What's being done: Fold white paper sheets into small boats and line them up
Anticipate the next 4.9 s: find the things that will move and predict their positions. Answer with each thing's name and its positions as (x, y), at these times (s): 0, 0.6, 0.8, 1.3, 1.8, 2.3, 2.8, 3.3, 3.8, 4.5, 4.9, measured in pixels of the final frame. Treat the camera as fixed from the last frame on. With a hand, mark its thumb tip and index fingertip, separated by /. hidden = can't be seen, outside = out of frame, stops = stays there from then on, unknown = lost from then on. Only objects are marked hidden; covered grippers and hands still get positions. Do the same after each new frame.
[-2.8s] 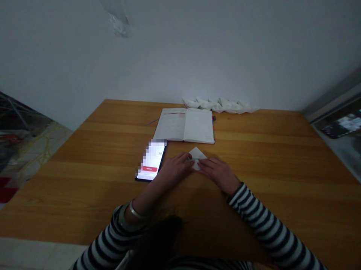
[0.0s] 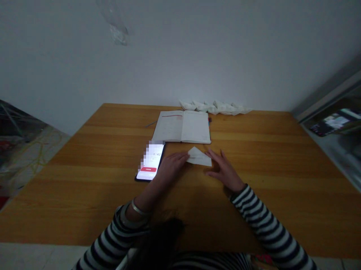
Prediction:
folded white paper: (197, 157) (200, 166) (196, 169) (195, 178) (195, 182) (194, 184) (193, 180) (195, 180) (196, 158) (198, 160) (195, 162)
left hand: (183, 163)/(189, 157) (194, 167)/(192, 159) (192, 169)/(189, 166) (193, 173)/(190, 174) (185, 182)/(192, 177) (193, 193)/(192, 173) (184, 193)/(179, 172) (191, 173)/(190, 174) (192, 156)/(189, 157) (198, 162)/(195, 166) (193, 155)/(192, 164)
right hand: (206, 170)/(206, 151) (206, 163)/(205, 161) (203, 168)/(207, 170) (200, 171)/(202, 172) (206, 180)/(196, 176) (198, 191)/(191, 176) (206, 188)/(202, 174) (204, 180)/(199, 165) (200, 159)/(198, 153) (201, 165)/(198, 155) (196, 174)/(192, 155)

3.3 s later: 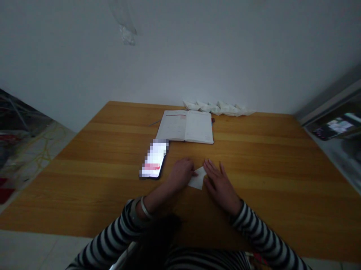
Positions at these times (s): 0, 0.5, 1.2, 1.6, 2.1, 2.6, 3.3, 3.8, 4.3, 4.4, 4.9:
folded white paper: (197, 178) (198, 157) (201, 159) (198, 160) (198, 162) (200, 165) (200, 165) (198, 165) (196, 163) (195, 162) (198, 154)
left hand: (193, 172)/(192, 172) (195, 155)/(192, 156) (201, 161)/(198, 165) (197, 154)/(195, 163) (198, 157)/(196, 166) (201, 159)/(198, 164) (202, 161)/(196, 166) (199, 166)/(199, 167) (192, 159)/(191, 160) (189, 155)/(189, 153) (185, 153)/(186, 151)
right hand: (206, 179)/(201, 164) (202, 158)/(201, 152) (204, 164)/(201, 154) (199, 172)/(195, 154) (202, 162)/(199, 151) (204, 159)/(199, 152) (202, 167)/(195, 156) (202, 169)/(198, 156) (201, 165)/(199, 152) (203, 161)/(201, 150) (208, 157)/(206, 148)

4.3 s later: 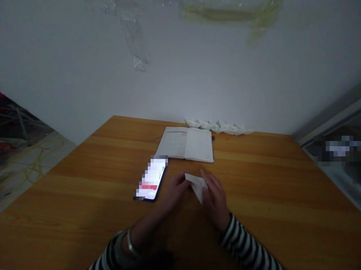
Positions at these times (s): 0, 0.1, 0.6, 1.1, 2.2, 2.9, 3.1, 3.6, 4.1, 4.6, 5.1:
folded white paper: (197, 185) (196, 183) (199, 175) (204, 178) (197, 193) (200, 185) (199, 184) (202, 174) (192, 176) (194, 177) (195, 179)
left hand: (193, 181)/(192, 182) (190, 176)/(190, 174) (186, 173)/(187, 171) (199, 185)/(200, 170) (199, 184)/(200, 189) (197, 178)/(201, 175) (197, 175)/(201, 172) (205, 175)/(207, 165) (195, 164)/(200, 162) (197, 167)/(202, 165) (198, 169)/(202, 163)
right hand: (202, 187)/(200, 173) (205, 183)/(203, 171) (210, 179)/(208, 168) (210, 176)/(209, 166) (199, 183)/(196, 169) (196, 168)/(197, 163) (194, 168)/(196, 162) (205, 164)/(202, 158) (203, 164)/(197, 154) (201, 166)/(198, 157) (198, 170)/(198, 160)

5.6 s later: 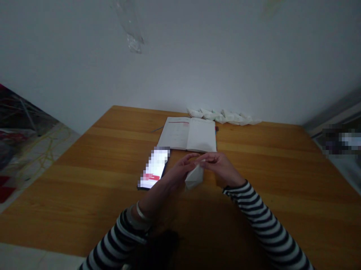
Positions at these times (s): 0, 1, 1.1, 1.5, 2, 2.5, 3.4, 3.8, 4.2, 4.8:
folded white paper: (195, 176) (193, 177) (196, 167) (201, 166) (200, 161) (199, 160) (202, 158) (198, 162) (203, 164) (198, 162)
left hand: (200, 164)/(199, 156) (198, 161)/(199, 167) (195, 159)/(195, 153) (202, 173)/(198, 177) (190, 159)/(187, 154) (189, 159)/(189, 155) (190, 163)/(190, 157) (187, 162)/(188, 162) (193, 163)/(191, 165) (189, 159)/(186, 153)
right hand: (199, 165)/(197, 162) (201, 157)/(203, 170) (211, 153)/(209, 166) (204, 167)/(205, 169) (209, 163)/(204, 160) (209, 162)/(208, 153) (209, 164)/(209, 154) (207, 165)/(204, 160) (203, 166)/(203, 168) (209, 165)/(200, 160)

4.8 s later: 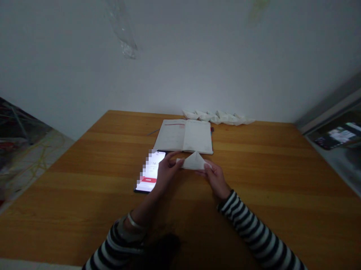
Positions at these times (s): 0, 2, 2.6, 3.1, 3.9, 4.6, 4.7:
folded white paper: (195, 162) (194, 163) (198, 174) (206, 176) (201, 175) (196, 166) (195, 166)
right hand: (205, 164)/(197, 161) (204, 167)/(196, 163) (195, 172)/(193, 166) (200, 172)/(200, 164) (199, 171)/(197, 160) (200, 165)/(194, 165) (200, 165)/(194, 166)

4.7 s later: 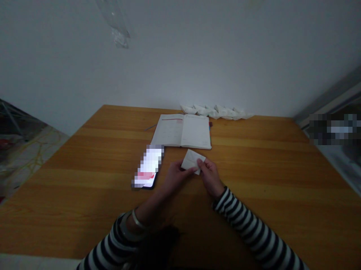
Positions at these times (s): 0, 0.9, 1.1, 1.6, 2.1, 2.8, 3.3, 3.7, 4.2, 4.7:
right hand: (198, 160)/(192, 161) (201, 159)/(205, 146) (198, 161)/(200, 148) (195, 167)/(192, 156) (197, 168)/(197, 166) (201, 160)/(205, 166) (202, 160)/(209, 169) (202, 160)/(209, 169) (204, 158)/(210, 165) (203, 158)/(202, 158)

